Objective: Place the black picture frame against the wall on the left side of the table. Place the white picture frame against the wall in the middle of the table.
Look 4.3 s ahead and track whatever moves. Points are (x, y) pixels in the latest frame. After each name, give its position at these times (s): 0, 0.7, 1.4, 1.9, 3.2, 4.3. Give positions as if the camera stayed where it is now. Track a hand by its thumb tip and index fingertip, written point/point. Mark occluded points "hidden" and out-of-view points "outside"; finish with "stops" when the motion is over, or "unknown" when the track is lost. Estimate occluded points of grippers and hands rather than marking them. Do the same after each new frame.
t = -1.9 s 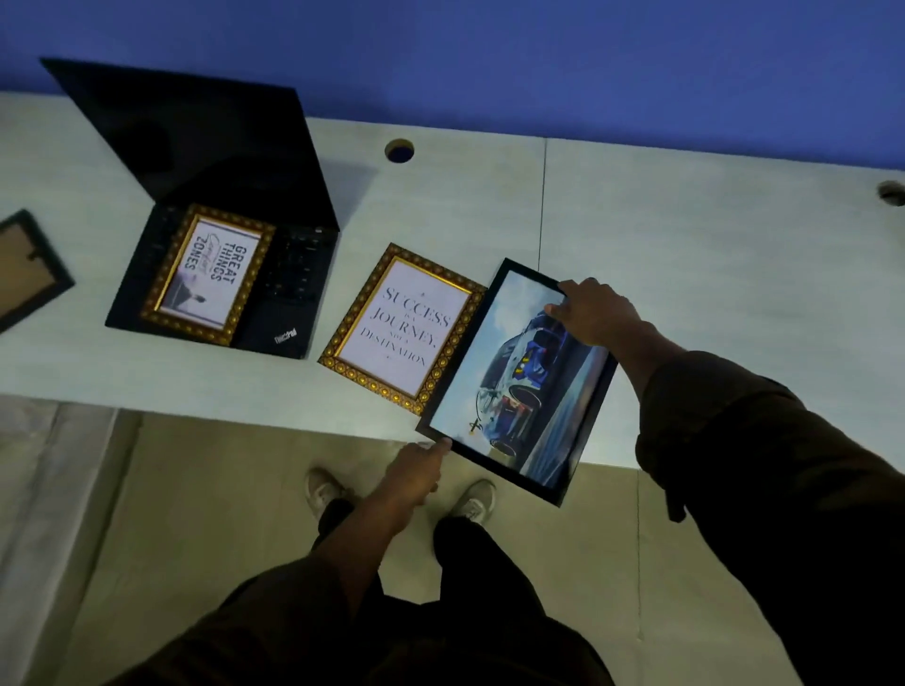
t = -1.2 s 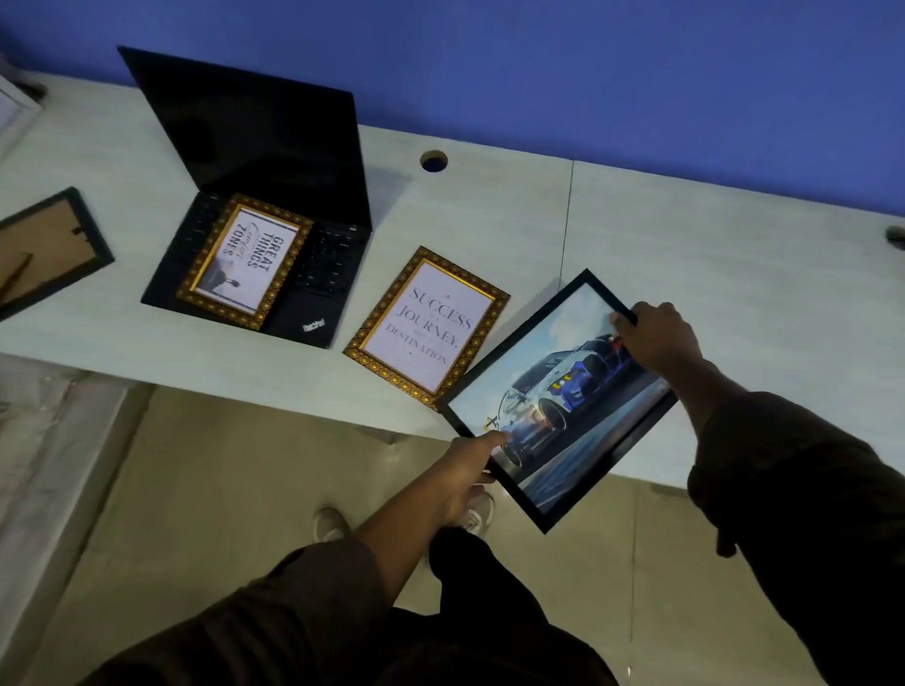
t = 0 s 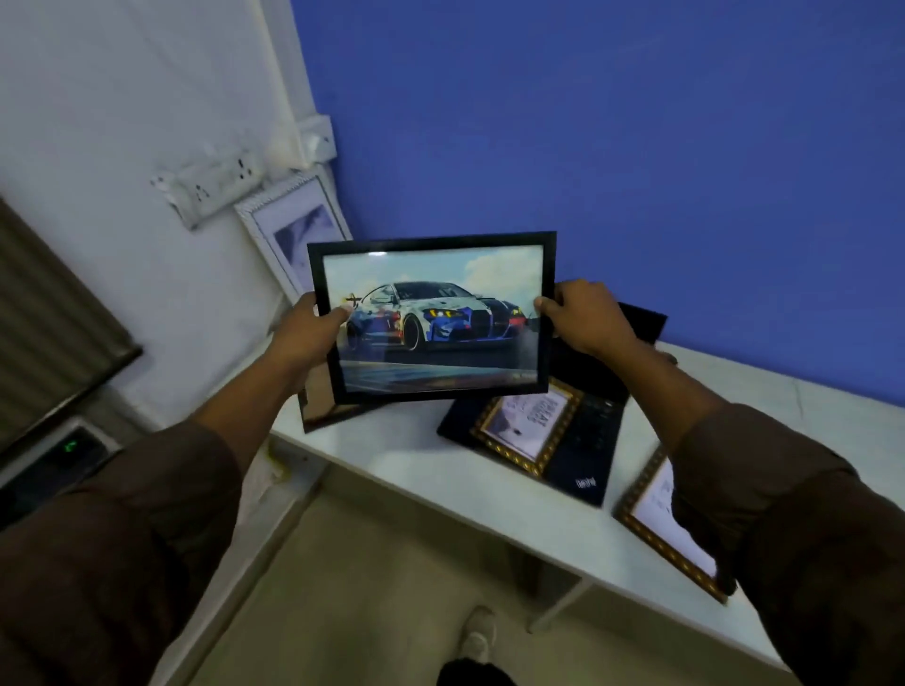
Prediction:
black frame with car picture: (431, 318) (417, 187) (458, 252) stops
white patterned 'Small Steps' frame: (294, 236) (294, 236) (294, 236) (294, 236) (294, 236) (323, 279)
left hand: (350, 302)/(338, 296) (341, 184)/(334, 186) (411, 244)/(406, 245) (415, 248)/(406, 249) (297, 291)/(277, 292) (293, 299)/(292, 309)
right hand: (539, 299)/(562, 324) (491, 174)/(503, 186) (495, 269)/(510, 272) (491, 264)/(510, 266) (369, 237)/(390, 230) (349, 236)/(349, 231)

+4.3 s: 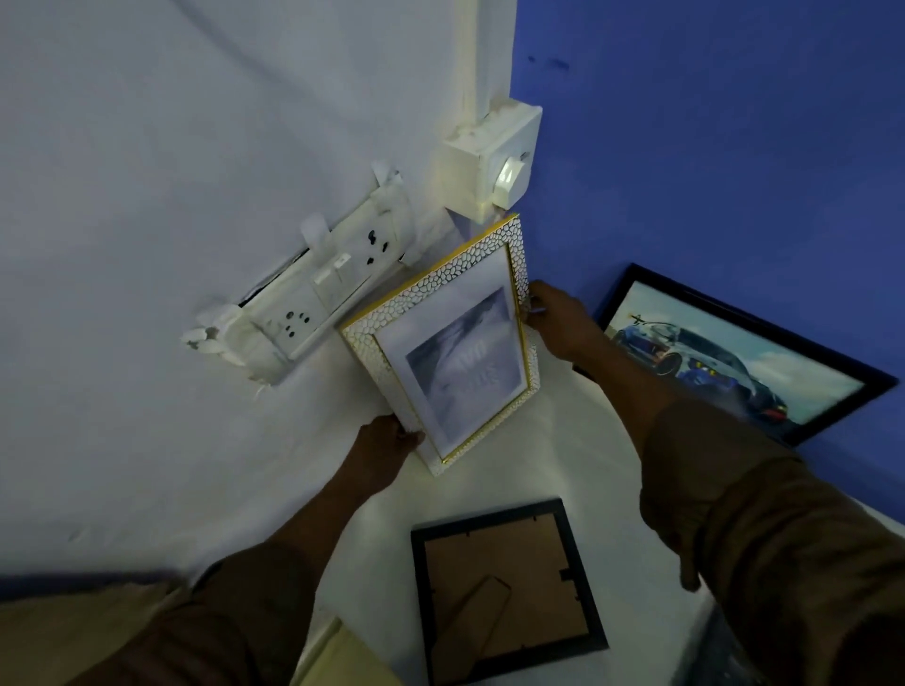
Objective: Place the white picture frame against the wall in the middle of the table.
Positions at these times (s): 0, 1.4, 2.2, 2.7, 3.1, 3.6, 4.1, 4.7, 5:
white patterned 'Small Steps' frame: (455, 351) outside outside outside outside outside outside outside outside

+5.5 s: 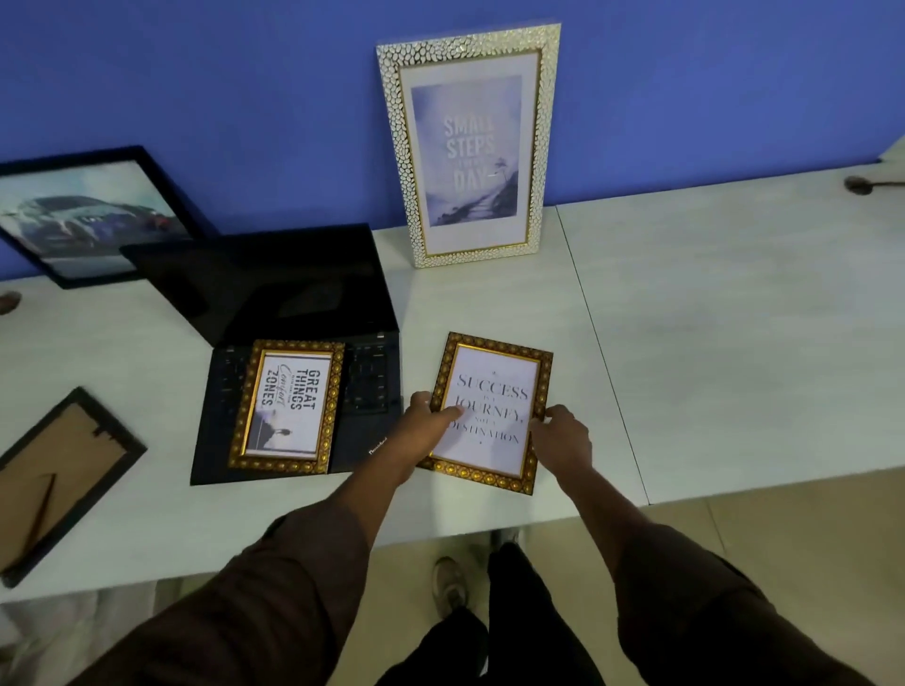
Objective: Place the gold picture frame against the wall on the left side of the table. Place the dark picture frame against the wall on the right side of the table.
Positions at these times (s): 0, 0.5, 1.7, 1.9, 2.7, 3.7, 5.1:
gold 'Success is a Journey' frame: (486, 412) (501, 421) (129, 437) (18, 454) outside outside outside
left hand: (462, 405)/(431, 396) (445, 420)/(455, 426) outside outside outside outside outside
right hand: (538, 420)/(540, 422) (552, 420)/(550, 423) (154, 424)/(154, 424) (22, 445)/(28, 440) outside outside (44, 415)/(84, 383)

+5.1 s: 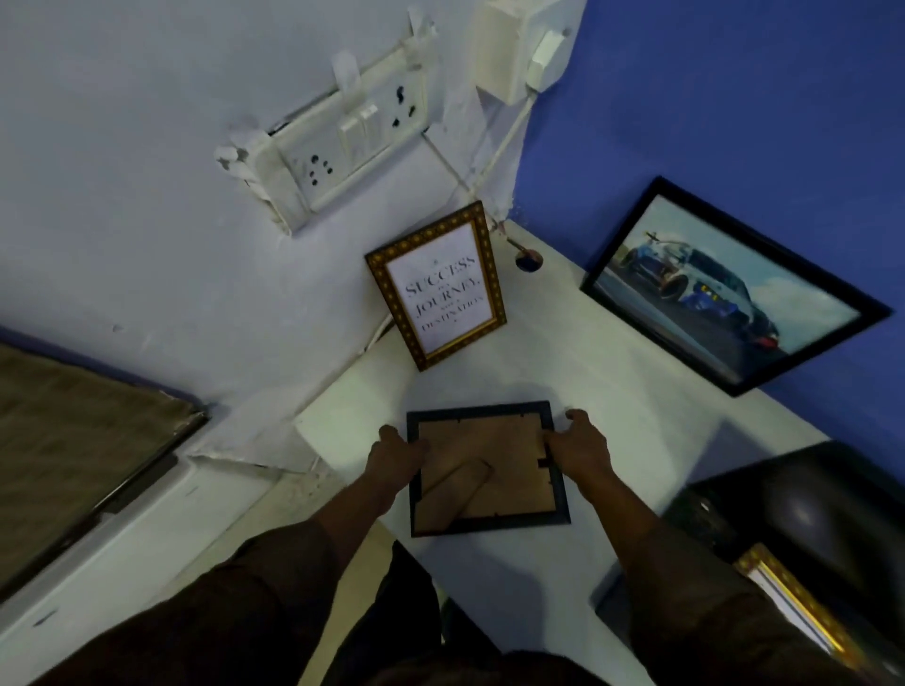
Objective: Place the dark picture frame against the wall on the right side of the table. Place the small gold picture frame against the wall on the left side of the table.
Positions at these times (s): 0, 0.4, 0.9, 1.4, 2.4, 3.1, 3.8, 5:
dark 'Stay Focused' frame: (485, 468) (487, 481) (468, 483) (427, 652) outside outside outside outside
left hand: (427, 443)/(396, 436) (448, 479)/(418, 465) (451, 537)/(438, 460) (404, 630)/(421, 585) outside outside outside outside
right hand: (542, 432)/(567, 414) (545, 467)/(546, 472) (510, 435)/(518, 439) (552, 567)/(551, 536) outside outside outside outside

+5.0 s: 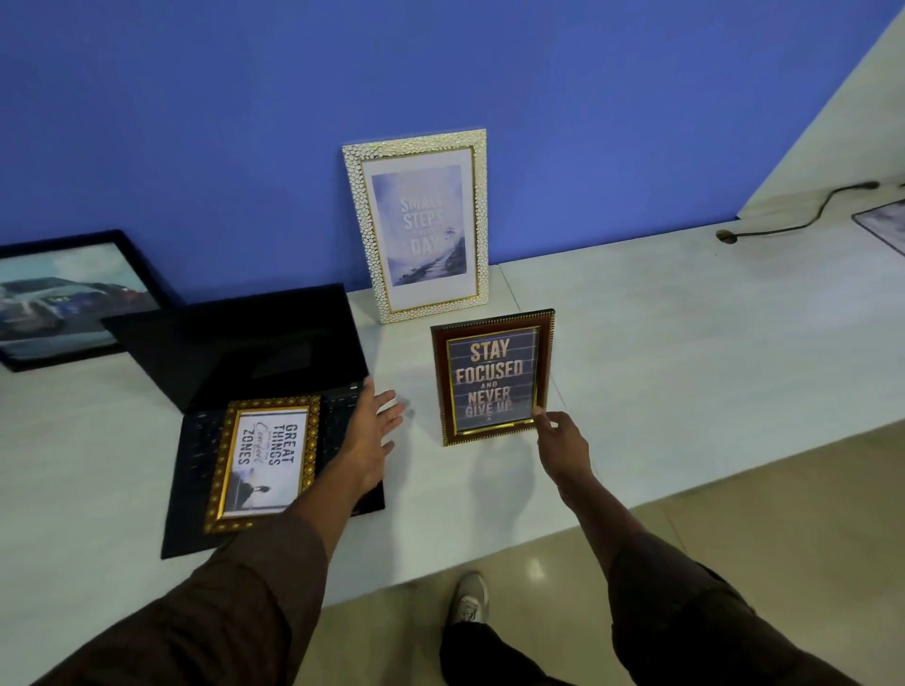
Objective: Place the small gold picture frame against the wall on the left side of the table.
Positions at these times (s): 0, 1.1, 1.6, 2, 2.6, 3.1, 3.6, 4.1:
dark 'Stay Focused' frame: (492, 376) (463, 365) (463, 365) (463, 365) hidden hidden hidden hidden
small gold 'Great Things' frame: (264, 463) (267, 462) (259, 456) (137, 473) outside outside outside (9, 502)
left hand: (370, 377)/(399, 391) (207, 469)/(226, 476) (189, 474)/(180, 486) (22, 465)/(48, 477) outside outside outside outside
right hand: (539, 407)/(541, 416) (304, 455)/(316, 459) (277, 439)/(282, 434) (129, 425)/(126, 427) outside outside (3, 394)/(2, 426) (28, 414)/(34, 435)

